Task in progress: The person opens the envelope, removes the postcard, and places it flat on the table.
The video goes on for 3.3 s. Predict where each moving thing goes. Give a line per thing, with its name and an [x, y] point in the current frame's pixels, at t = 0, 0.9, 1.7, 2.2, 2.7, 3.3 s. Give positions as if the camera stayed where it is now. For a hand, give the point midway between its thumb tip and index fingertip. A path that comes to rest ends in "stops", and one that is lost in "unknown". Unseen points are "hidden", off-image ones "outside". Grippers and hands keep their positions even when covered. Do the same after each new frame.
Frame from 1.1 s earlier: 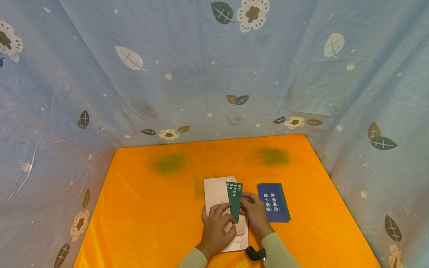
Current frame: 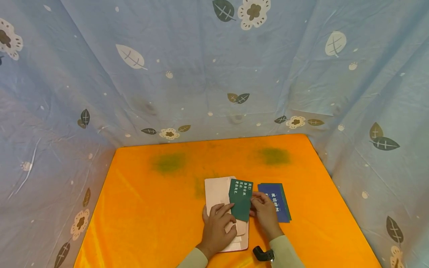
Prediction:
green postcard with white text: [241, 199] [249, 198] [265, 199] [271, 201] stops
right hand: [252, 197] [264, 195] [280, 195] [286, 196] [286, 196] [261, 203]

